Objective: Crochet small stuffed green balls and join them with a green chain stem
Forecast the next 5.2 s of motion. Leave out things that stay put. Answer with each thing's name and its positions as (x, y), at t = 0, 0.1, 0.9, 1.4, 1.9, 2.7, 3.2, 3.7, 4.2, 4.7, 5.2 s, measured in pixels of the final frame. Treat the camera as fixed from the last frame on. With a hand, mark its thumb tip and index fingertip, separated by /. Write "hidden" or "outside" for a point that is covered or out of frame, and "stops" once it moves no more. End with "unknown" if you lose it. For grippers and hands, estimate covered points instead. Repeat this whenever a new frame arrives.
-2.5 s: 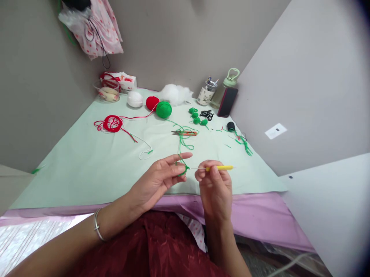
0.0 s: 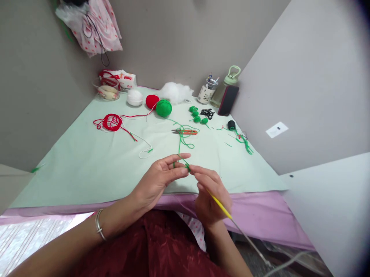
yellow-handled crochet hook: (221, 206) (228, 196) (229, 172) (228, 190) (232, 192) (207, 201) (222, 179) (223, 177) (220, 190) (214, 195) (225, 166)
right hand: (200, 183)/(195, 176) (208, 180)/(200, 174) (217, 169)/(208, 168) (202, 177)/(194, 172) (211, 178)/(201, 173) (193, 178)/(189, 172) (201, 170)/(194, 167) (211, 170)/(206, 168) (199, 175)/(195, 169) (196, 174)/(194, 168) (217, 164)/(208, 166)

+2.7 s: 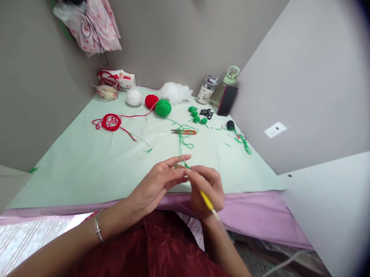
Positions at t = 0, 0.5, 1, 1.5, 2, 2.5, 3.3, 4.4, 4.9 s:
yellow-handled crochet hook: (206, 200) (221, 178) (223, 177) (219, 189) (214, 195) (224, 166) (196, 204) (229, 179) (222, 169)
right hand: (193, 177)/(188, 172) (200, 170)/(194, 167) (210, 170)/(205, 168) (199, 175)/(194, 169) (195, 173)/(193, 167) (216, 164)/(207, 166) (190, 180)/(185, 174) (213, 172)/(203, 169) (212, 166)/(203, 167)

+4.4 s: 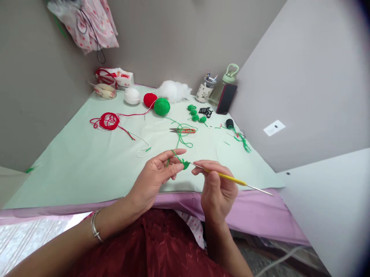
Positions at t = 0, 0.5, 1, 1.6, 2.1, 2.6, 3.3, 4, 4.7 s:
yellow-handled crochet hook: (228, 177) (221, 167) (226, 168) (212, 214) (228, 176) (222, 188) (224, 170) (222, 165) (207, 208)
small green crochet piece with working yarn: (186, 165) (191, 170) (190, 172) (188, 170) stops
left hand: (187, 163)/(187, 151) (191, 168)/(185, 148) (191, 168)/(185, 147) (191, 171)/(179, 145) (191, 168)/(189, 150) (189, 164)/(191, 155) (189, 164)/(190, 152) (189, 167)/(192, 155) (191, 168)/(188, 149)
right hand: (211, 170)/(202, 167) (211, 165)/(202, 165) (216, 166)/(205, 168) (189, 185)/(187, 177) (210, 170)/(203, 170) (199, 174)/(194, 167) (212, 167)/(204, 166) (213, 163)/(204, 165) (190, 181)/(186, 175)

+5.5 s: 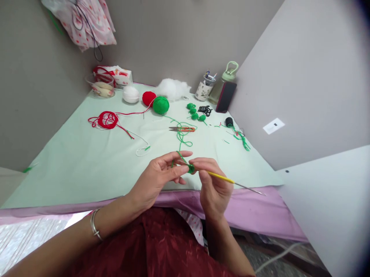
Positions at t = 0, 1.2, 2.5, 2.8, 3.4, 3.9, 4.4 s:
yellow-handled crochet hook: (220, 177) (221, 166) (214, 201) (221, 177) (223, 171) (200, 196) (207, 195)
left hand: (191, 166)/(193, 154) (193, 170)/(189, 146) (188, 165)/(190, 155) (192, 169)/(193, 155) (187, 164)/(191, 155) (190, 165)/(190, 151) (191, 167)/(186, 146)
right hand: (200, 169)/(193, 166) (211, 164)/(203, 164) (194, 180)/(189, 173) (203, 170)/(196, 167) (212, 168)/(205, 166) (189, 175)/(185, 168) (191, 172)/(187, 166)

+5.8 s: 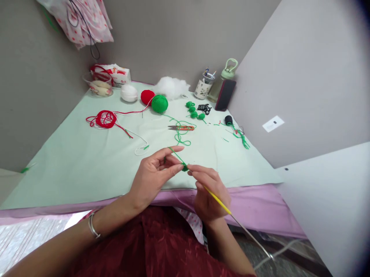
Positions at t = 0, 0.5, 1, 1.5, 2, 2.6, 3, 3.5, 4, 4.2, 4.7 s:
yellow-handled crochet hook: (219, 202) (226, 174) (220, 172) (224, 174) (219, 162) (227, 170) (232, 176) (231, 187) (219, 194) (227, 175) (211, 192)
left hand: (187, 165)/(184, 149) (186, 163)/(188, 151) (188, 165)/(190, 151) (187, 164)/(188, 151) (188, 165)/(187, 148) (187, 164)/(187, 149) (187, 163)/(186, 149) (186, 164)/(185, 149) (186, 163)/(188, 153) (188, 164)/(190, 151) (187, 163)/(191, 154)
right hand: (195, 183)/(192, 173) (210, 169)/(201, 166) (202, 166)/(194, 164) (209, 168)/(201, 165) (213, 160)/(203, 162) (214, 167)/(203, 166) (213, 170)/(204, 168) (207, 176)/(198, 171) (199, 178)/(193, 170) (211, 170)/(202, 168) (193, 174)/(189, 167)

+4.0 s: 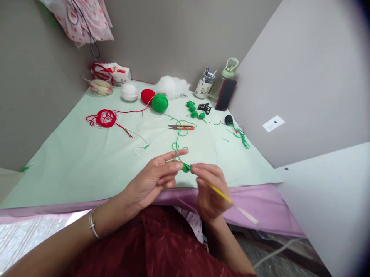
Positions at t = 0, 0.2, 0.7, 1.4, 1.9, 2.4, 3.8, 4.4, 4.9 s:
yellow-handled crochet hook: (220, 193) (228, 175) (211, 192) (211, 188) (215, 170) (217, 166) (225, 166) (214, 199) (226, 172)
left hand: (186, 162)/(188, 152) (188, 163)/(190, 150) (187, 162)/(191, 153) (188, 163)/(192, 156) (191, 169)/(187, 147) (186, 163)/(190, 154) (186, 161)/(188, 152) (188, 165)/(186, 148) (188, 164)/(189, 150)
right hand: (199, 177)/(193, 169) (212, 169)/(202, 168) (193, 174)/(189, 166) (194, 171)/(190, 165) (199, 165)/(192, 161) (203, 162)/(198, 161) (212, 164)/(202, 162) (193, 177)/(189, 169) (211, 167)/(202, 165)

